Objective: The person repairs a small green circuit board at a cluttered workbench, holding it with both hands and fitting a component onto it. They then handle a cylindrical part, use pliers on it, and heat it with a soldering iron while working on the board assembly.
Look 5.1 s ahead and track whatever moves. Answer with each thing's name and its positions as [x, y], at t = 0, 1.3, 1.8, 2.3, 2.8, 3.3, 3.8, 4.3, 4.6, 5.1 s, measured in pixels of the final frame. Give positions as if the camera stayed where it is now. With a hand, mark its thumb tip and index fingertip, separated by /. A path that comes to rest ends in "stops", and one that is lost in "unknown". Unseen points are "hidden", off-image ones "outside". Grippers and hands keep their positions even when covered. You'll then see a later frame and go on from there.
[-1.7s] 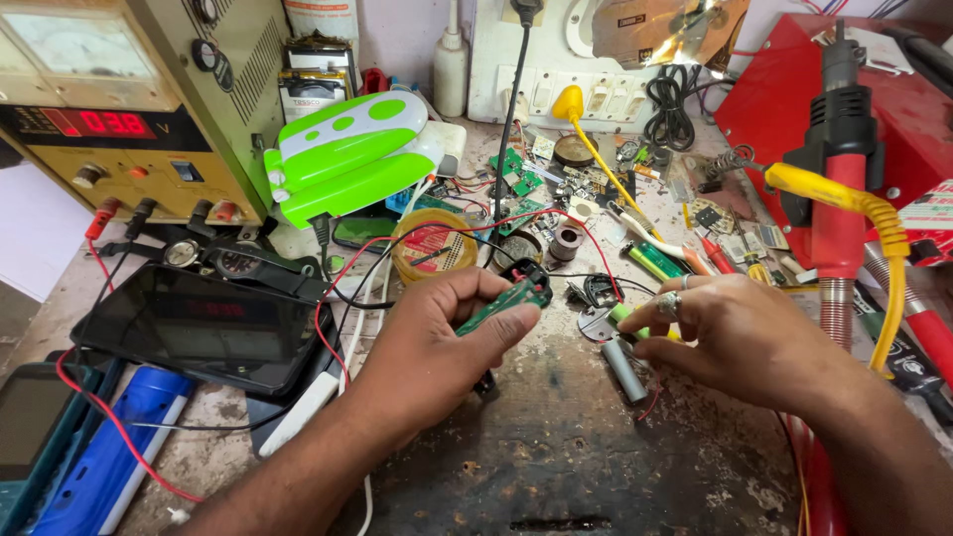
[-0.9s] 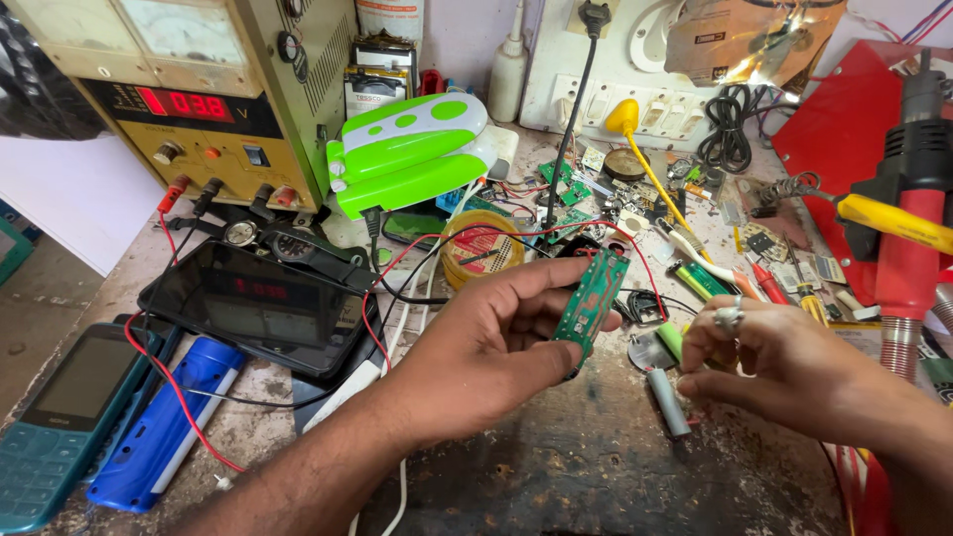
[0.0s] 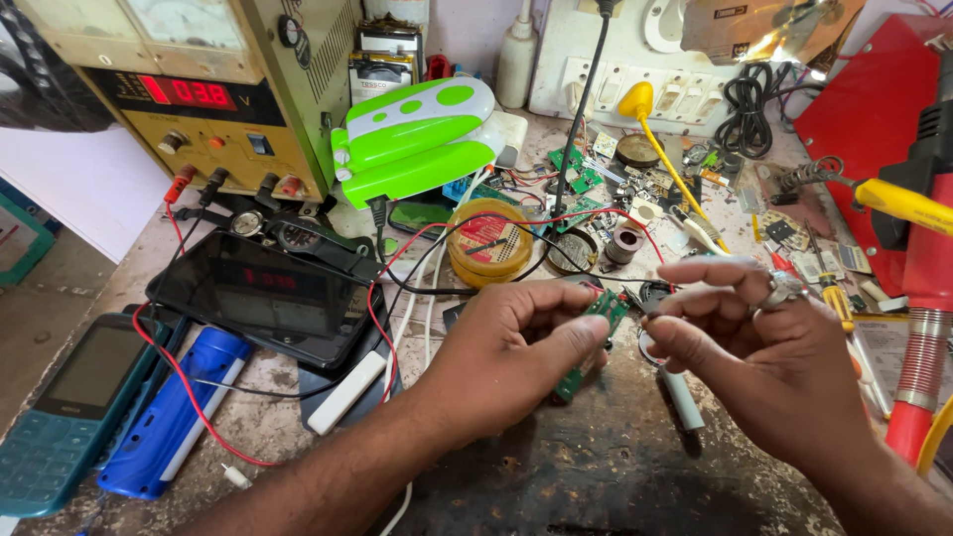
tiny metal blade piece: [634, 304] [646, 313] [633, 308] [622, 310] [628, 311] [630, 312] [630, 313] [642, 303] [632, 312] [627, 326]
left hand: [598, 329]/[608, 309] [610, 378]/[625, 309] [590, 364]/[615, 317] [583, 355]/[601, 314] [599, 391]/[617, 316] [595, 390]/[614, 317] [595, 390]/[612, 313] [595, 393]/[614, 318] [596, 388]/[612, 322] [597, 385]/[618, 327]
right hand: [667, 329]/[667, 280] [669, 338]/[669, 321] [655, 338]/[651, 314] [640, 333]/[635, 312] [644, 331]/[637, 313] [649, 336]/[642, 318] [649, 339]/[642, 322] [654, 328]/[659, 299] [646, 335]/[649, 320] [642, 343]/[643, 326]

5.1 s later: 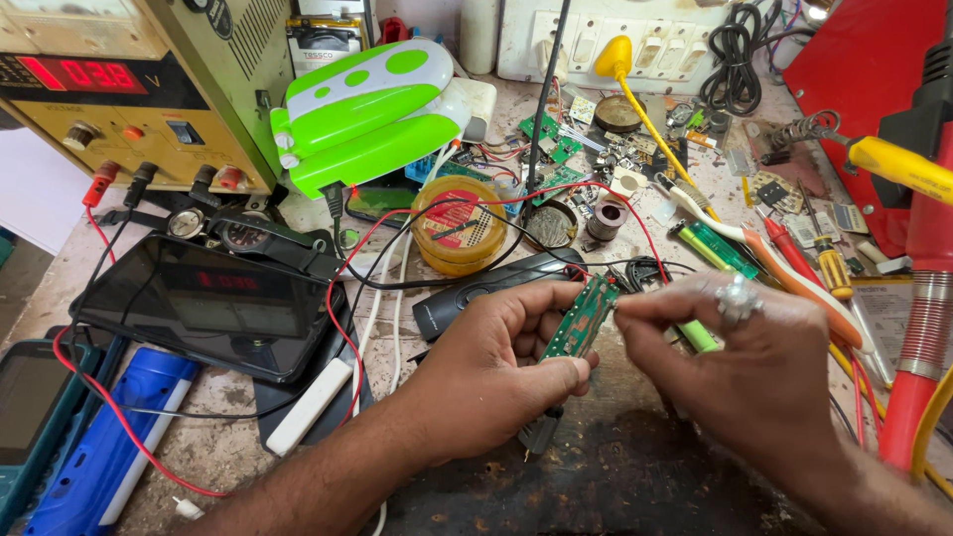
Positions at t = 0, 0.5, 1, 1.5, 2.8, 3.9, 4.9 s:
tiny metal blade piece: [615, 304] [620, 298] [618, 304] [613, 312] [604, 329] [608, 322] [601, 320]
right hand: [631, 321]/[632, 303] [636, 310]/[640, 297] [633, 317]/[635, 304] [632, 328]/[633, 312] [621, 347]/[621, 333] [622, 338]/[623, 323] [616, 338]/[618, 321]

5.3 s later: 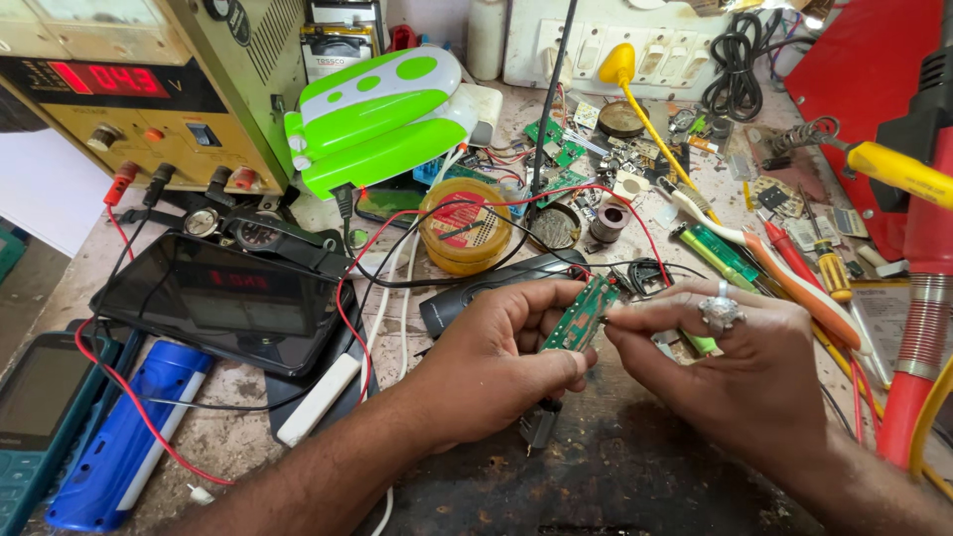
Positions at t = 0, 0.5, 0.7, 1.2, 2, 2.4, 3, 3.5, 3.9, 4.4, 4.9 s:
tiny metal blade piece: [602, 319] [602, 312] [607, 306] [603, 318] [598, 333] [602, 319] [592, 342] [595, 337] [588, 347] [601, 340] [618, 319]
left hand: [579, 362]/[599, 303] [580, 360]/[597, 300] [582, 361]/[601, 301] [581, 359]/[599, 297] [581, 358]/[602, 297] [582, 357]/[602, 298] [581, 358]/[594, 292] [582, 354]/[597, 294] [582, 361]/[595, 292] [582, 384]/[605, 285] [584, 374]/[607, 278]
right hand: [620, 339]/[616, 317] [619, 334]/[616, 313] [622, 330]/[623, 306] [620, 340]/[617, 319] [618, 347]/[617, 326] [618, 343]/[619, 327] [612, 354]/[612, 333] [613, 354]/[616, 336] [609, 355]/[607, 337] [621, 353]/[618, 338] [636, 335]/[636, 319]

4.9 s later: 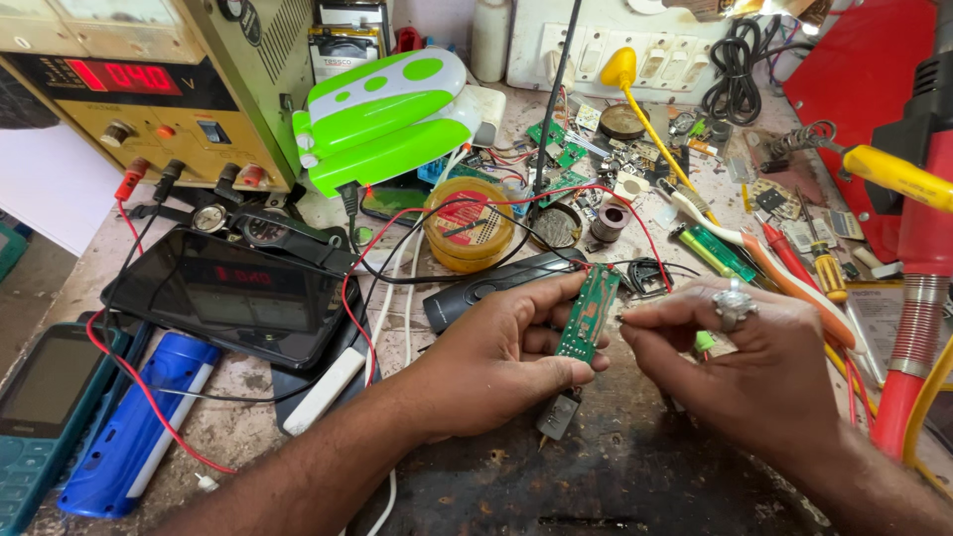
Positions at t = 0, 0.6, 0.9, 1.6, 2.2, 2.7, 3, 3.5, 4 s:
tiny metal blade piece: [618, 319] [618, 320] [594, 345] [607, 320] [599, 339] [604, 327] [591, 350] [593, 344] [601, 325]
right hand: [635, 335]/[635, 319] [630, 334]/[629, 320] [616, 361]/[611, 342] [623, 340]/[617, 324] [615, 351]/[612, 336] [623, 341]/[618, 330] [614, 365]/[608, 350] [611, 359]/[608, 343] [622, 341]/[613, 329]

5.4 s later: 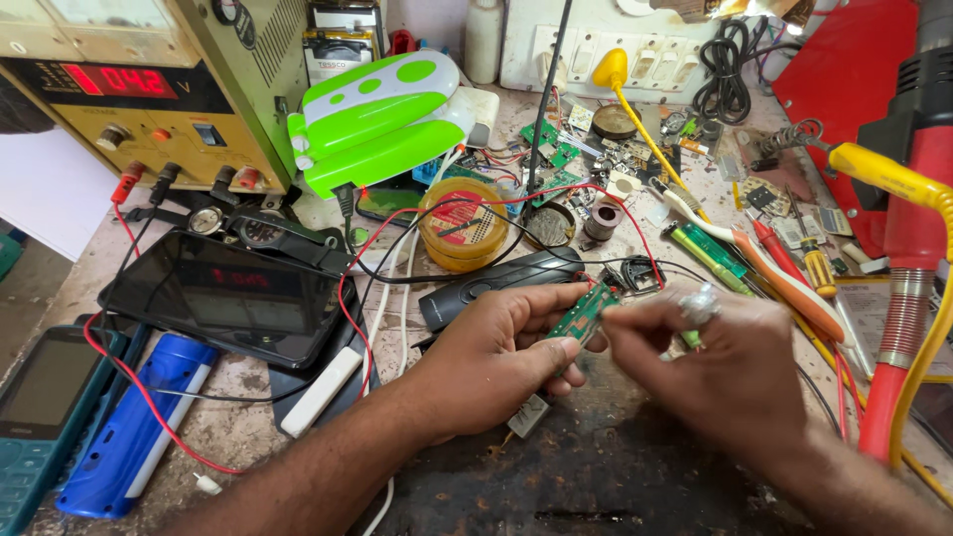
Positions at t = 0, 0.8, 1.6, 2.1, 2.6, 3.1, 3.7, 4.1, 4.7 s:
tiny metal blade piece: [600, 314] [606, 308] [597, 320] [600, 319] [589, 334] [582, 336] [596, 309] [588, 315] [575, 328]
right hand: [615, 332]/[610, 321] [617, 329]/[612, 314] [609, 335]/[605, 325] [614, 334]/[611, 316] [607, 343]/[608, 331] [595, 343]/[597, 329] [605, 328]/[605, 314] [599, 330]/[601, 320] [589, 340]/[587, 328]

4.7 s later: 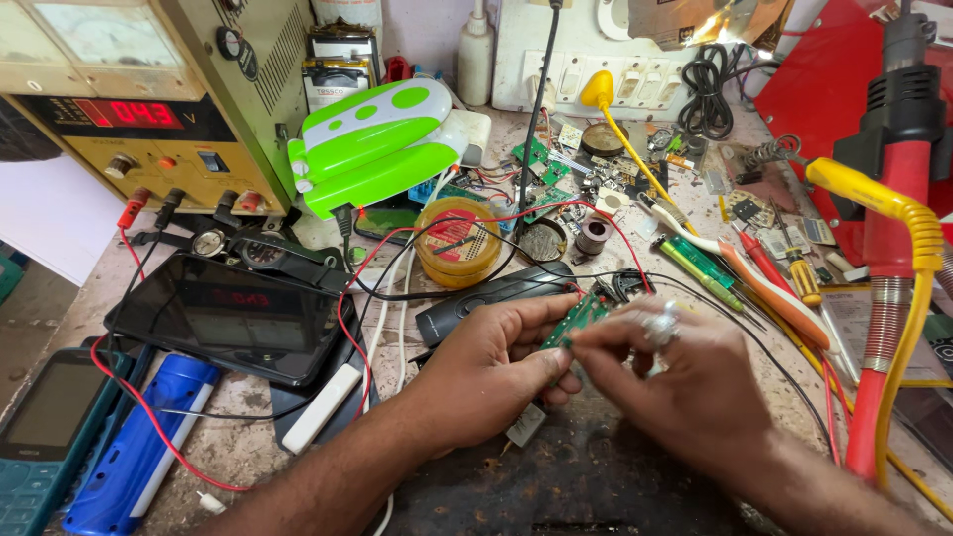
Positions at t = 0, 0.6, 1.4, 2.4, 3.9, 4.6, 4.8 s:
tiny metal blade piece: [570, 341] [602, 310] [595, 312] [588, 326] [583, 341] [589, 326] [599, 318]
right hand: [584, 352]/[582, 341] [621, 330]/[620, 310] [612, 332]/[613, 318] [607, 346]/[601, 331] [599, 356]/[596, 343] [606, 343]/[606, 328] [613, 329]/[615, 312]

